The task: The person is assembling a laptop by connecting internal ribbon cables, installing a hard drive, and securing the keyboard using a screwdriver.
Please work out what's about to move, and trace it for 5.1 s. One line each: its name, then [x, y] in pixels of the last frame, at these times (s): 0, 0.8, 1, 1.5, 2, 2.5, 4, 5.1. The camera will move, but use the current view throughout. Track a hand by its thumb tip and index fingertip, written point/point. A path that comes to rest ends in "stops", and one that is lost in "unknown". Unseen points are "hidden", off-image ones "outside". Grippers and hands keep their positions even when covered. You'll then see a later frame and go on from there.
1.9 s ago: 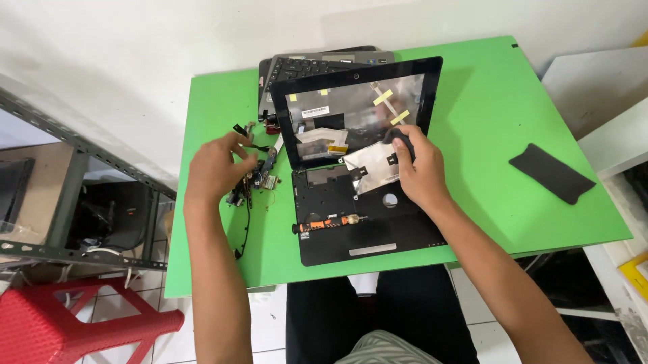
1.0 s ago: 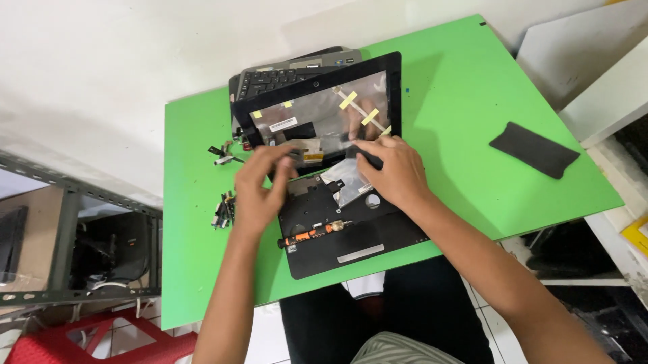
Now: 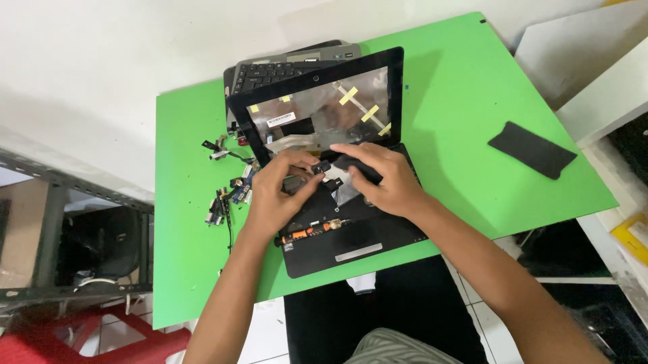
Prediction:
black plastic sheet: [359, 168] [357, 178] [358, 176] [358, 174] [357, 172] [356, 170] [357, 169] [239, 103]
left hand: [321, 176]/[314, 159] [325, 174]/[330, 173] [325, 178]/[333, 176] [323, 175]/[323, 171] [241, 221]/[245, 218] [281, 193]/[286, 185] [237, 220]/[243, 212] [245, 183]/[234, 166]
right hand: [350, 164]/[332, 148] [340, 176]/[333, 172] [343, 174]/[335, 174] [344, 174]/[336, 173] [342, 171]/[338, 166] [342, 167]/[338, 163] [348, 169]/[336, 170] [213, 107]/[218, 114]

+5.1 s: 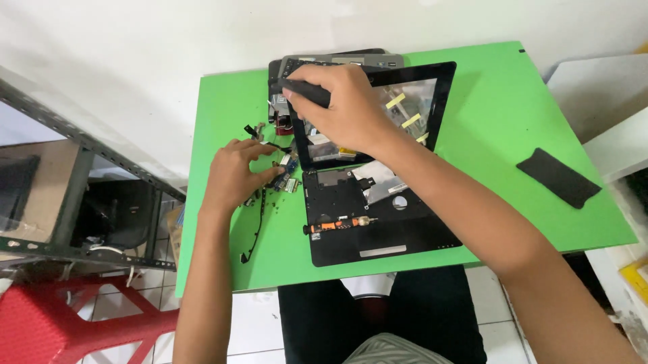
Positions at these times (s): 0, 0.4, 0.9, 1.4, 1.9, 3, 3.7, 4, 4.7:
black plastic sheet: [309, 92] [325, 80] [346, 147] [383, 164] [369, 172] [336, 176] [259, 192] [260, 150] [393, 164]
small black speaker with wires: hidden hidden [292, 182] [350, 161] [345, 167] hidden hidden hidden hidden
left hand: [283, 170]/[274, 152] [261, 165]/[263, 157] [293, 172]/[296, 168] [344, 152]/[340, 151] [340, 158]/[337, 159] [354, 166]/[350, 164] [350, 160]/[341, 156] [349, 166]/[338, 160] [374, 167]/[365, 164]
right hand: [286, 92]/[286, 99] [305, 79]/[309, 101] [331, 154]/[328, 158] [355, 167]/[352, 146] [348, 170]/[344, 159] [317, 183]/[313, 176] [262, 201]/[274, 193] [251, 160]/[252, 157] [373, 167]/[369, 159]

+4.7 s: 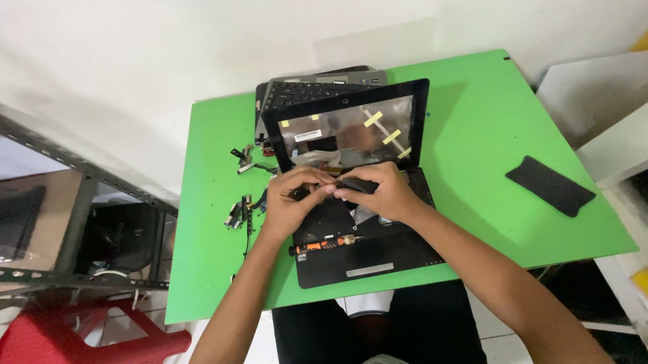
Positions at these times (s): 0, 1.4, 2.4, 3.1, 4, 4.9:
black plastic sheet: [357, 185] [372, 175] [364, 181] [367, 178] [368, 174] [371, 173]
left hand: [338, 189]/[329, 188] [344, 171]/[347, 157] [341, 168]/[346, 159] [343, 171]/[352, 160] [344, 174]/[344, 161] [346, 178]/[342, 162]
right hand: [339, 190]/[334, 182] [375, 162]/[350, 157] [347, 173]/[344, 171] [348, 169]/[347, 164] [348, 167]/[348, 165] [353, 164]/[352, 165]

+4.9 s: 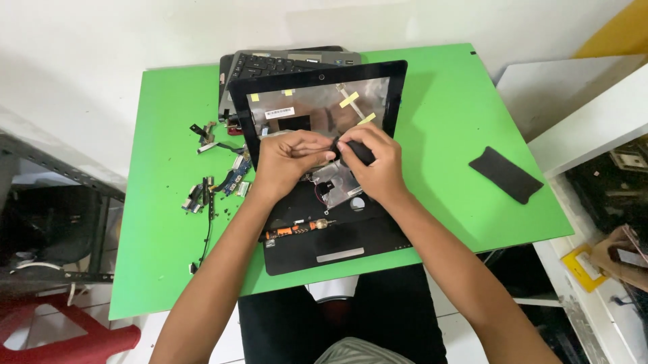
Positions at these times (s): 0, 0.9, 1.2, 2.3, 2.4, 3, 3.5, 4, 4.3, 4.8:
black plastic sheet: [359, 153] [358, 150] [359, 149] [353, 154] [353, 152] [399, 126] [421, 121] [348, 170] [360, 163] [431, 151]
small black speaker with wires: [335, 146] [334, 144] [334, 143] [333, 143] [333, 140] [397, 105] [415, 102] hidden hidden hidden
left hand: [332, 156]/[329, 139] [328, 151]/[328, 136] [329, 152]/[327, 137] [330, 153]/[330, 135] [328, 150]/[327, 133] [341, 196]/[343, 159] [322, 142]/[324, 137] [282, 123]/[293, 124] [314, 146]/[322, 147] [340, 218]/[340, 154]
right hand: [342, 141]/[340, 143] [339, 140]/[341, 140] [339, 141]/[342, 137] [332, 149]/[334, 148] [338, 141]/[339, 137] [407, 108]/[405, 102] [424, 106]/[422, 96] [325, 177]/[333, 162] [336, 165]/[334, 156] [412, 139]/[419, 134]

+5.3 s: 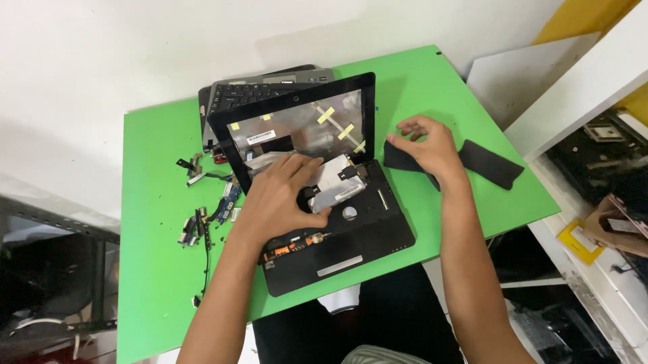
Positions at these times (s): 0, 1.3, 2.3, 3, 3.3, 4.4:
maroon ASUS laptop with black interior: [320, 202] [320, 202] [320, 202] [325, 200] [328, 204] [333, 225]
silver hard drive caddy: [335, 184] [354, 182] [405, 161] [425, 160] stops
black plastic sheet: [407, 160] [446, 138] stops
orange and black screwdriver: [297, 246] [297, 246] [291, 219] [212, 154] [226, 194] [287, 205]
left hand: [332, 214]/[322, 162] [346, 209]/[341, 163] [300, 229]/[297, 222] [243, 147]/[230, 117] [247, 178]/[243, 164] [308, 204]/[302, 215]
right hand: [389, 140]/[399, 131] [375, 168]/[367, 156] [407, 170]/[424, 157] [331, 129]/[325, 91] [350, 142]/[346, 133] [351, 222]/[338, 196]

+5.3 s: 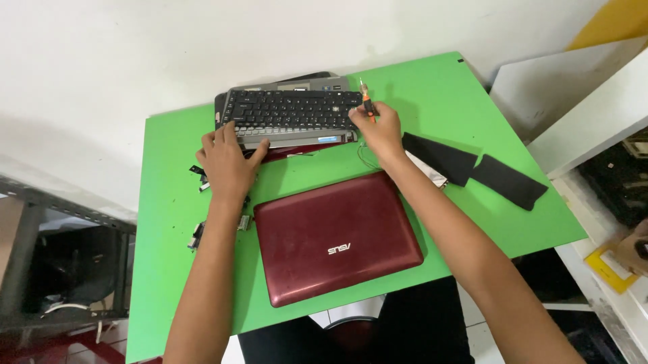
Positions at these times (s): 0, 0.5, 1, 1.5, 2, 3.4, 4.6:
orange and black screwdriver: [369, 105] [403, 79] [436, 81] [353, 118] [381, 118] [348, 137] [282, 185]
black laptop keyboard: [296, 109] [320, 89] [359, 148] [329, 217] [262, 109] [332, 216] [345, 213]
left hand: [266, 143]/[232, 126] [267, 142]/[231, 130] [246, 154]/[270, 141] [313, 181]/[322, 162] [256, 147]/[250, 139] [277, 220]/[257, 235] [270, 208]/[274, 202]
right hand: [348, 116]/[357, 111] [378, 87]/[389, 85] [416, 90]/[419, 82] [339, 134]/[334, 134] [377, 98]/[362, 107] [348, 132]/[350, 116] [286, 182]/[279, 179]

